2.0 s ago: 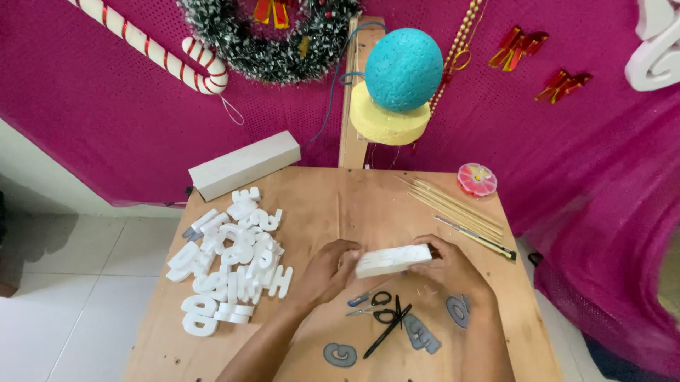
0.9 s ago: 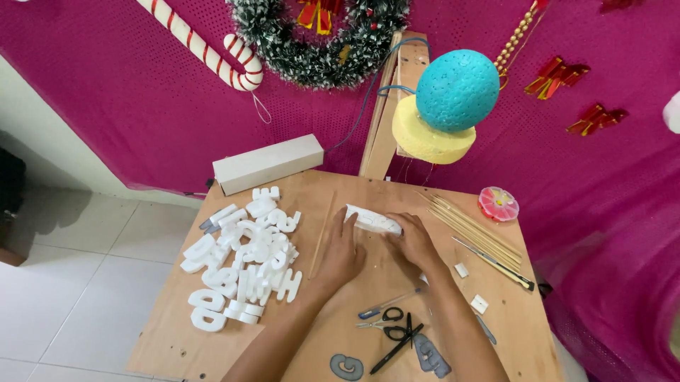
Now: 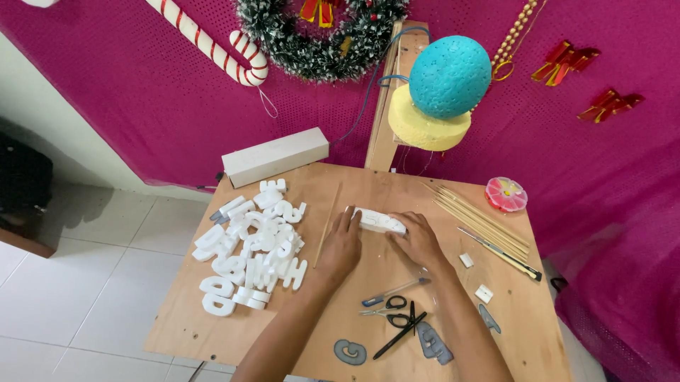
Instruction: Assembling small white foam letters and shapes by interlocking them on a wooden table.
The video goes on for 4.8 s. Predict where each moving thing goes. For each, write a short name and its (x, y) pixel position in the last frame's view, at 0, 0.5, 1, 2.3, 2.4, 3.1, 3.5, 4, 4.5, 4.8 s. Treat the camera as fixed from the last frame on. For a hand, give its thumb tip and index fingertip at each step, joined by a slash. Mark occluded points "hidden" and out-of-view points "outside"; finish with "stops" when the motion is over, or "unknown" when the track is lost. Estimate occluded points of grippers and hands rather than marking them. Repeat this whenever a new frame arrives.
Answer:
right hand: (391, 236)/(388, 215) (393, 241)/(388, 215) (397, 215)/(396, 210) (393, 230)/(393, 221) stops

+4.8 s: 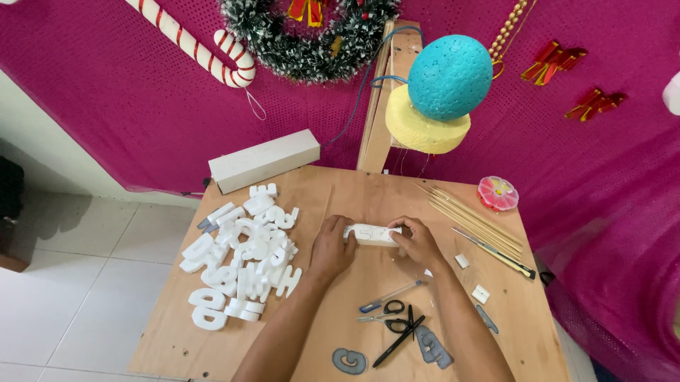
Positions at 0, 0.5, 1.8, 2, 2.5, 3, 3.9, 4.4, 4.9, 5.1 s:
white foam block with traced letter: (373, 235) (373, 235) (395, 245) (402, 235) (393, 222) (387, 223) (381, 222) stops
short rectangular white foam piece: hidden hidden (357, 243) (351, 233) (343, 213) (340, 209) (336, 214) stops
left hand: (350, 234)/(352, 224) (350, 234)/(352, 225) (349, 255)/(348, 235) (345, 249)/(340, 230) (345, 226)/(334, 218) (345, 223)/(339, 202) (359, 238)/(361, 215) stops
right hand: (391, 237)/(390, 229) (390, 238)/(388, 230) (394, 260)/(396, 239) (402, 247)/(402, 227) (395, 235)/(400, 211) (394, 239)/(390, 214) (386, 235)/(384, 215) stops

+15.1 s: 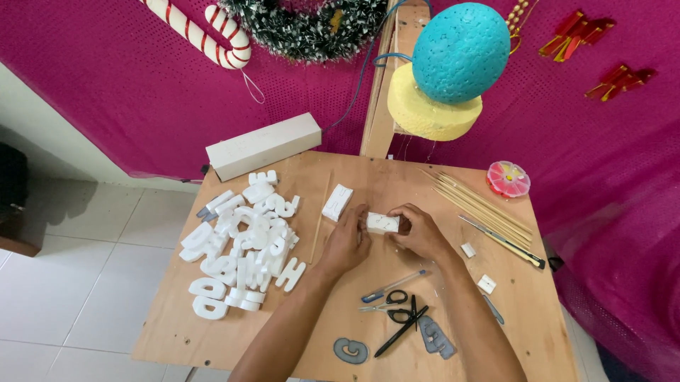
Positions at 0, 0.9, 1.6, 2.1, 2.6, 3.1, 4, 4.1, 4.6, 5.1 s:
white foam block with traced letter: (382, 223) (381, 224) (391, 238) (429, 222) (421, 218) (397, 213) (386, 203) stops
small curved white foam scrap: hidden hidden (368, 240) (399, 260) (450, 264) stops
left hand: (362, 235)/(365, 207) (361, 235)/(365, 209) (370, 252)/(370, 231) (399, 272)/(405, 254) (393, 265)/(400, 260) (355, 228)/(361, 209) (360, 226)/(369, 202) stops
right hand: (388, 238)/(390, 215) (386, 240)/(389, 217) (396, 254)/(398, 230) (440, 238)/(436, 212) (433, 230)/(425, 207) (406, 231)/(401, 201) (389, 223)/(384, 201) (387, 221)/(382, 201) (385, 221)/(383, 200) (381, 222)/(383, 200)

